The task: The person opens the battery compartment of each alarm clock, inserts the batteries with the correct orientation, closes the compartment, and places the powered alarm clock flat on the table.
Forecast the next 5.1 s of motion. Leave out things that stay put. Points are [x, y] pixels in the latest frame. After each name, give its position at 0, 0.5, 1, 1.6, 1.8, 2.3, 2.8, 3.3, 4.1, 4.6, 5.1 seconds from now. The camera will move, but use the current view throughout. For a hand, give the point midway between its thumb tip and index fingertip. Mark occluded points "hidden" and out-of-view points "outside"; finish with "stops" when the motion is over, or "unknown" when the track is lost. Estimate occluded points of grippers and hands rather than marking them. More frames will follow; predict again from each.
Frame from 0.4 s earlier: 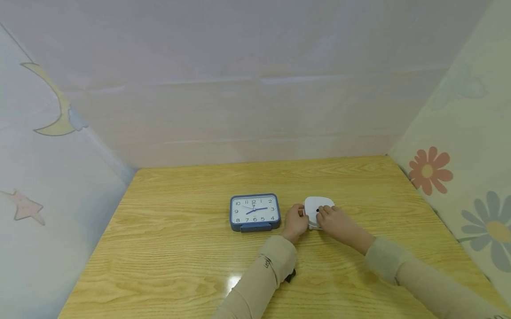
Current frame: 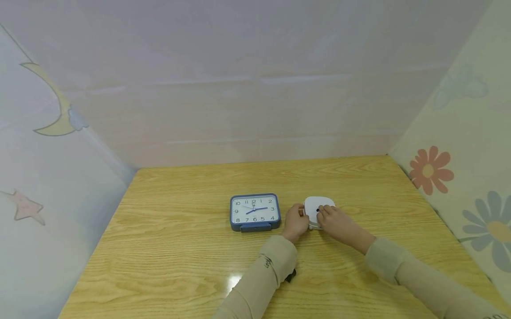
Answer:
white battery cover: hidden [315, 220] [316, 218] [323, 211] [329, 210] [340, 205] [353, 204] [361, 206] [359, 210] stops
right hand: [326, 215] [328, 216] [332, 219] [338, 213] [341, 209] [352, 206] [364, 204] [373, 207] [374, 212] [374, 220] [368, 234]

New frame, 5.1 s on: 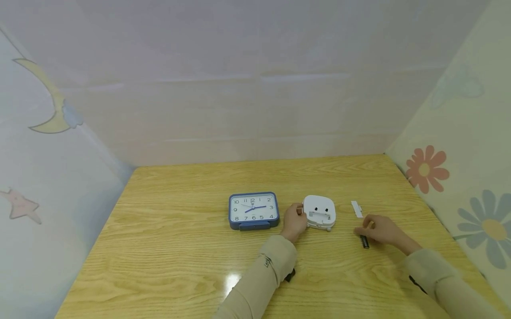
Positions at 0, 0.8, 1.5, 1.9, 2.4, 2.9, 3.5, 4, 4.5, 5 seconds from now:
black AA battery: [365, 241] [363, 237] [350, 221] [343, 217] [334, 216] [330, 215] [327, 216] [325, 217] [325, 217] [321, 217]
right hand: [366, 232] [363, 230] [354, 215] [352, 212] [344, 215] [341, 214] [337, 214] stops

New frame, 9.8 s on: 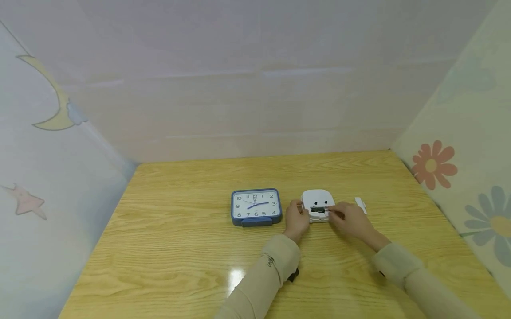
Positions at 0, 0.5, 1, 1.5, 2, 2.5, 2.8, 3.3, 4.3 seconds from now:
right hand: [335, 213] [348, 213] [360, 211] [370, 206] [371, 207] [369, 207] stops

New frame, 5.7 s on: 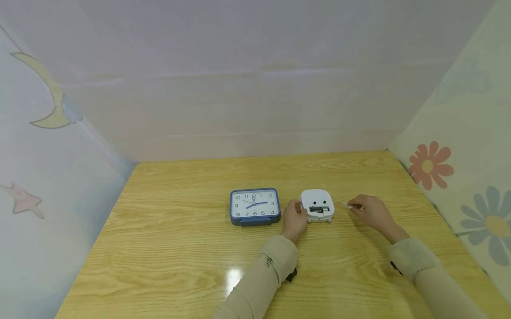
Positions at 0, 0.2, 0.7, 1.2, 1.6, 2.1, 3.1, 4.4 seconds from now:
white battery cover: [350, 206] [348, 206] [344, 205] [336, 206] [328, 207] [321, 208] [315, 210] [313, 213]
right hand: [356, 208] [353, 208] [348, 207] [341, 208] [338, 210] [332, 211] [324, 212] [324, 215]

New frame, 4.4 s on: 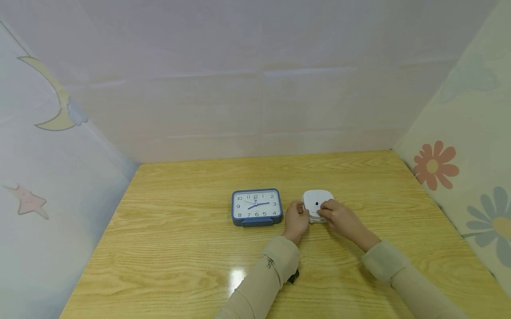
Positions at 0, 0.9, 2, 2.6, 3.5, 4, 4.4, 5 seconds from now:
left hand: [312, 208] [311, 208] [311, 208] [311, 208] [312, 208] [314, 208] [318, 207] [326, 202]
right hand: [326, 215] [327, 216] [333, 205] [338, 199] [339, 199] [344, 197] [346, 194] [346, 189]

